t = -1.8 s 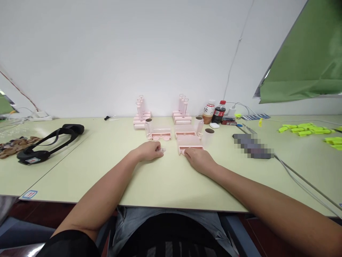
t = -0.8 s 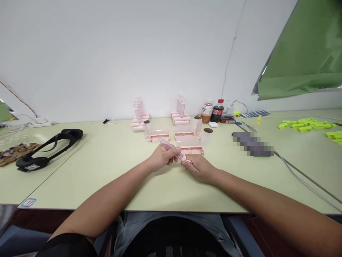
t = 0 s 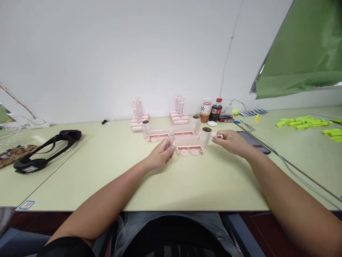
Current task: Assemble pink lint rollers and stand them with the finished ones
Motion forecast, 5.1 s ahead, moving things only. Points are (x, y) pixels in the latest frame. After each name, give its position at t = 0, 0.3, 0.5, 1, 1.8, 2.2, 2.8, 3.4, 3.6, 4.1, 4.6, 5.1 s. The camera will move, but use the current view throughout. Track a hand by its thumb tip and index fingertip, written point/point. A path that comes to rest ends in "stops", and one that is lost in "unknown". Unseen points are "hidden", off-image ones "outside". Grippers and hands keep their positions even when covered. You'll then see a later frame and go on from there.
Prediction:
clear handle tube: (171, 138) (174, 143) (175, 144) (178, 145) (216, 130) (205, 139) (205, 141) hidden hidden hidden hidden hidden
pink heart-loop handle cap: (217, 136) (212, 147) (211, 146) (208, 144) (208, 144) hidden hidden hidden hidden hidden hidden hidden
pink lint roller frame: (180, 119) (180, 119) (180, 119) (180, 119) (180, 119) (180, 119) (180, 119) (181, 119) (181, 118) (180, 111) (197, 129) (199, 125)
translucent roller cover: hidden hidden hidden hidden hidden hidden hidden hidden hidden (178, 118) (184, 128) (162, 135)
white adhesive roll: hidden hidden hidden hidden hidden hidden hidden hidden hidden (178, 117) (188, 131) (190, 125)
clear handle tube: (181, 109) (181, 109) (181, 109) (181, 109) (181, 109) (181, 109) (181, 109) (181, 105) (181, 103) (181, 98) (225, 125) (224, 127)
pink heart-loop handle cap: (182, 101) (182, 101) (182, 101) (182, 101) (182, 101) (182, 101) (182, 101) (182, 95) (182, 92) (182, 85) (255, 126) (251, 127)
left hand: (177, 146)/(171, 150) (178, 149)/(172, 153) (180, 151)/(173, 154) (180, 155)/(173, 156) (187, 164)/(186, 161) (188, 167)/(185, 164) (186, 153)/(182, 155) (182, 104)/(182, 97) (181, 105)/(181, 104) (184, 83)/(186, 88) (180, 111)/(172, 98) (161, 142)/(161, 128)
right hand: (212, 139)/(223, 142) (208, 151)/(220, 152) (207, 149)/(219, 150) (206, 145)/(213, 145) (212, 133)/(215, 133) (204, 141)/(205, 142) (205, 137)/(212, 136) (200, 144)/(201, 144) (199, 143)/(200, 143) (194, 137)/(198, 123) (201, 128)/(198, 123) (204, 125)/(202, 120)

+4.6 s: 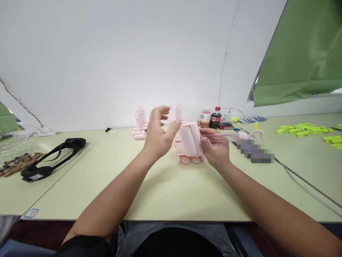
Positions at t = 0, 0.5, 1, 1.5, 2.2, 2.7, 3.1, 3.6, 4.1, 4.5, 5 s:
pink lint roller frame: (196, 138) (197, 134) (188, 142) (185, 146) (185, 155) (186, 165) (189, 166) (184, 169) (187, 186) stops
translucent roller cover: (183, 138) (164, 143) (164, 152) (165, 151) (156, 152) stops
white adhesive roll: (188, 140) (190, 134) (183, 143) (181, 147) (177, 151) (182, 157) (184, 156) (177, 147) (176, 157) (174, 160) (175, 160)
clear handle tube: (222, 135) (221, 136) (209, 140) (204, 141) (196, 174) (193, 186) (195, 187) (197, 184) (207, 195) stops
pink heart-loop handle cap: (250, 135) (246, 137) (232, 138) (224, 139) (210, 190) (203, 209) (202, 210) (208, 204) (230, 207) stops
left hand: (179, 122)/(172, 110) (163, 150)/(163, 136) (158, 157)/(165, 147) (163, 154)/(165, 144) (187, 162)/(184, 143) (188, 167)/(188, 156) (190, 164)/(192, 155) (183, 152)/(179, 144) (180, 167)/(182, 157) (175, 169)/(179, 161) (176, 169)/(176, 161)
right hand: (200, 137)/(197, 132) (203, 134)/(201, 128) (193, 142)/(194, 137) (190, 144)/(190, 139) (206, 139)/(195, 137) (188, 159)/(193, 153) (189, 159)/(197, 152) (188, 155)/(189, 152) (185, 157)/(180, 153) (184, 161)/(178, 158) (186, 160)/(177, 155)

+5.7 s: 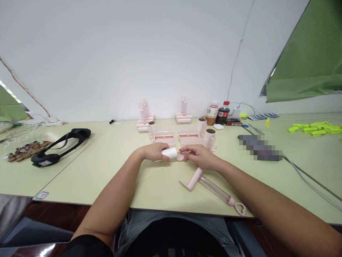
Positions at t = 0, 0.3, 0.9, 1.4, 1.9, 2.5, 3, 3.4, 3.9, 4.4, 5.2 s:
white adhesive roll: (170, 153) (171, 143) (175, 139) (175, 138) (175, 138) (174, 137) (156, 127) (147, 138) (148, 138) stops
pink round end disc: (181, 156) (169, 164) (169, 164) (169, 164) (169, 164) (169, 164) (169, 164) (169, 164) (169, 164) (169, 164) (172, 161)
pink round end disc: hidden hidden (183, 152) (183, 151) (184, 149) (187, 146) (184, 149) (182, 152) (182, 151) hidden hidden
left hand: (169, 161)/(169, 155) (178, 147)/(176, 142) (179, 139)/(175, 137) (180, 138)/(176, 137) (178, 135)/(175, 137) (178, 135)/(175, 135) (161, 125)/(156, 123) (151, 139)/(147, 135) (152, 128)/(149, 129) (171, 154)/(170, 156) (182, 156)/(174, 158)
right hand: (186, 156)/(179, 154) (184, 156)/(179, 154) (181, 154)/(180, 154) (181, 154)/(178, 152) (184, 147)/(182, 153) (187, 146)/(184, 139) (186, 152)/(185, 148) (186, 156)/(184, 152) (185, 156)/(182, 152) (188, 155)/(181, 142) (189, 150)/(185, 140)

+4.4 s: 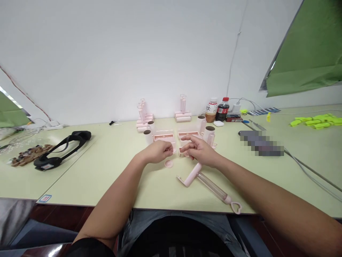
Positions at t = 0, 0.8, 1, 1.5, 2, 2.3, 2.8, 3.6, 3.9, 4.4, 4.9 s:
pink lint roller frame: (192, 175) (192, 175) (196, 173) (175, 145) (160, 136) (167, 146) (172, 152) stops
pink round end disc: (169, 163) (172, 160) (170, 160) (162, 158) stops
clear handle tube: (212, 186) (212, 186) (212, 184) (182, 151) (177, 154) (161, 180) (155, 176) (157, 174) (158, 175) (158, 179) (161, 174)
left hand: (171, 153)/(170, 155) (182, 155)/(174, 157) (202, 171)/(197, 175) (178, 144)/(178, 144) (165, 134)/(162, 135) (164, 144)/(160, 149) (166, 150)/(164, 154) (161, 156)/(167, 155) (161, 158)/(167, 156) (163, 156)/(164, 156) (164, 151)/(162, 153)
right hand: (188, 154)/(181, 140) (189, 149)/(185, 138) (191, 146)/(187, 137) (182, 158)/(182, 157) (183, 164)/(186, 164) (170, 180)/(165, 179) (162, 179)/(161, 175) (163, 179)/(163, 178) (163, 179)/(164, 178) (165, 184)/(165, 181) (166, 179)/(168, 178)

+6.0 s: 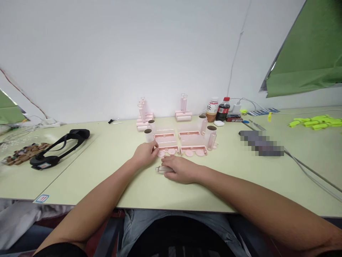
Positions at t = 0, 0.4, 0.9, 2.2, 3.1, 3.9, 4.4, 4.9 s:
clear handle tube: (163, 170) (163, 169) (163, 168) (156, 155) (143, 142) stops
pink heart-loop handle cap: hidden hidden hidden (171, 164) (167, 167) (169, 164) (165, 166) (146, 158)
left hand: (157, 148)/(157, 149) (159, 156)/(157, 148) (160, 154)/(157, 149) (161, 149)/(157, 164) (147, 147)/(142, 150) (151, 145)/(138, 150) (160, 170)/(162, 167) (143, 162)/(142, 159)
right hand: (167, 175)/(169, 174) (168, 174)/(168, 173) (167, 173)/(168, 173) (166, 171)/(175, 172) (164, 176)/(165, 169) (164, 173)/(166, 164) (166, 172)/(162, 157) (165, 171)/(162, 156)

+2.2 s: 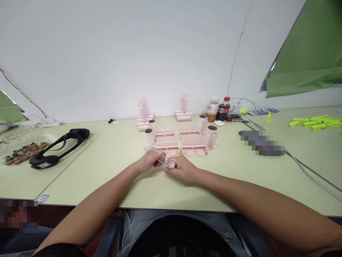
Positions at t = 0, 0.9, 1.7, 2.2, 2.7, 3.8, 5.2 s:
clear handle tube: (157, 155) (143, 142) stops
pink heart-loop handle cap: (172, 164) (168, 167) (170, 164) (165, 166) (146, 158) (142, 155) (151, 151)
left hand: (162, 149)/(158, 164) (148, 147)/(142, 150) (151, 145)/(139, 150) (161, 170)/(162, 167) (143, 162)/(142, 159) (144, 158)/(140, 156) (152, 157)/(150, 158)
right hand: (166, 171)/(176, 172) (164, 176)/(166, 169) (165, 173)/(166, 164) (166, 172)/(162, 157) (166, 171)/(162, 156) (165, 172)/(161, 161) (165, 172)/(162, 166)

